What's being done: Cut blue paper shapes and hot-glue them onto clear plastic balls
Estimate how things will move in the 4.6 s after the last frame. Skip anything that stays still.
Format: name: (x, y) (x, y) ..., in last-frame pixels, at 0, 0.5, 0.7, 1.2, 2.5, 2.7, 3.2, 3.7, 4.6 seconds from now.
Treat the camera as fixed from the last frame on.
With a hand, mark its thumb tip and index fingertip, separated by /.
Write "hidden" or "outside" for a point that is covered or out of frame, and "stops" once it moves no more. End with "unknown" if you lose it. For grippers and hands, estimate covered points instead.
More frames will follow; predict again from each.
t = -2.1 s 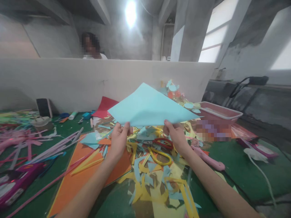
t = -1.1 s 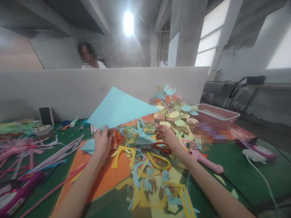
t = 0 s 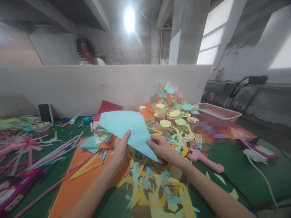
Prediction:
light blue paper sheet: (130, 129) (134, 130) (136, 130) (138, 125) (139, 119) (139, 118) (141, 119) (142, 116) (143, 115)
left hand: (131, 130)/(129, 129) (132, 131)/(130, 130) (134, 131)/(132, 130) (144, 137)/(144, 136) (155, 152)/(154, 152) (155, 153)/(155, 151) (155, 151)/(153, 151) (157, 155)/(155, 151) (161, 155)/(158, 151)
right hand: (146, 141)/(152, 147) (146, 139)/(151, 147) (146, 140)/(150, 148) (149, 135)/(154, 143) (151, 133)/(154, 142) (151, 133)/(155, 141) (152, 132)/(157, 141) (154, 130)/(160, 138) (155, 129)/(160, 137)

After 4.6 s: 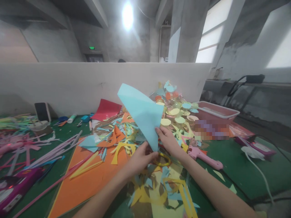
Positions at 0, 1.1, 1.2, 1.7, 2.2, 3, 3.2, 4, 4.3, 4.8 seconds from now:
light blue paper sheet: (143, 113) (130, 112) (131, 114) (133, 116) (135, 121) (134, 121) (134, 119) (123, 125) (125, 121) (129, 128)
left hand: (161, 153)/(158, 149) (148, 138)/(143, 147) (148, 137)/(143, 147) (146, 135)/(142, 143) (138, 130)/(132, 138) (131, 127)/(126, 134) (131, 126)/(124, 133) (103, 123)/(98, 128) (103, 123)/(100, 127) (109, 123)/(104, 130)
right hand: (155, 127)/(161, 136) (145, 141)/(151, 150) (145, 140)/(150, 149) (146, 141)/(153, 146) (145, 143)/(154, 148) (144, 145)/(153, 151) (144, 145)/(153, 149) (144, 151)/(154, 156) (144, 144)/(146, 143) (147, 135)/(148, 134)

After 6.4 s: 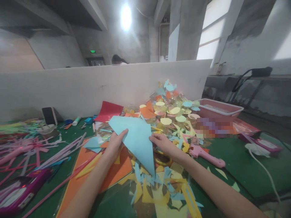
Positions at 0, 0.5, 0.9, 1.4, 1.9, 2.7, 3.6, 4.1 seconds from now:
light blue paper sheet: (136, 136) (138, 137) (140, 134) (141, 129) (140, 127) (139, 126) (138, 125) (140, 121)
left hand: (129, 129)/(127, 127) (130, 131)/(128, 129) (136, 132)/(136, 131) (149, 143)/(147, 142) (148, 142)/(146, 143) (149, 141)/(147, 142) (149, 141)/(147, 143) (144, 135)/(143, 137)
right hand: (148, 138)/(153, 144) (147, 137)/(151, 142) (149, 133)/(154, 138) (152, 130)/(154, 134) (152, 130)/(154, 135) (152, 131)/(152, 135) (148, 133)/(148, 139) (151, 131)/(149, 134)

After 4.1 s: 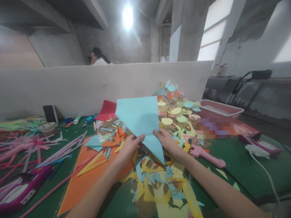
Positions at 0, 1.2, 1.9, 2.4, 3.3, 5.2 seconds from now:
light blue paper sheet: (142, 120) (130, 115) (137, 117) (141, 118) (137, 121) (134, 120)
right hand: (152, 130)/(150, 133) (144, 142)/(143, 143) (143, 141)/(140, 141) (146, 139)/(141, 142) (148, 136)/(150, 148) (152, 128)/(154, 138)

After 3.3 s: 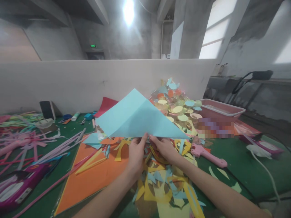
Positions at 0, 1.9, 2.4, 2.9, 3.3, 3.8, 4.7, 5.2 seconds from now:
light blue paper sheet: (137, 119) (134, 118) (128, 117) (130, 116) (133, 116) (132, 116) (130, 119) (128, 121)
left hand: (148, 133)/(147, 138) (138, 127)/(135, 133) (131, 125)/(129, 133) (123, 122)/(121, 131) (111, 119)/(109, 128) (103, 121)/(103, 126) unknown
right hand: (149, 135)/(151, 147) (154, 126)/(155, 136) (160, 121)/(158, 130) (159, 122)/(158, 131) (160, 122)/(159, 130) (159, 122)/(158, 131) (150, 135)/(150, 144) (153, 138)/(153, 138)

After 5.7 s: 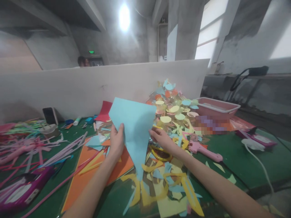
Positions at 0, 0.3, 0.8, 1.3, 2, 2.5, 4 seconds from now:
light blue paper sheet: (134, 127) (137, 126) (125, 117) (120, 118) stops
bunch of yellow and blue paper scraps: (157, 183) (157, 183) (157, 183) (157, 183) (148, 196) (151, 198) (163, 175)
left hand: (123, 123)/(121, 120) (129, 124)/(128, 121) (120, 123)/(117, 120) (117, 124)/(113, 122) (113, 124)/(111, 122) stops
right hand: (148, 130)/(150, 137) (149, 128)/(153, 136) (155, 136)/(161, 140) (156, 146)/(159, 142) (137, 208)/(133, 203) (139, 196)/(143, 196) (158, 147)/(164, 146)

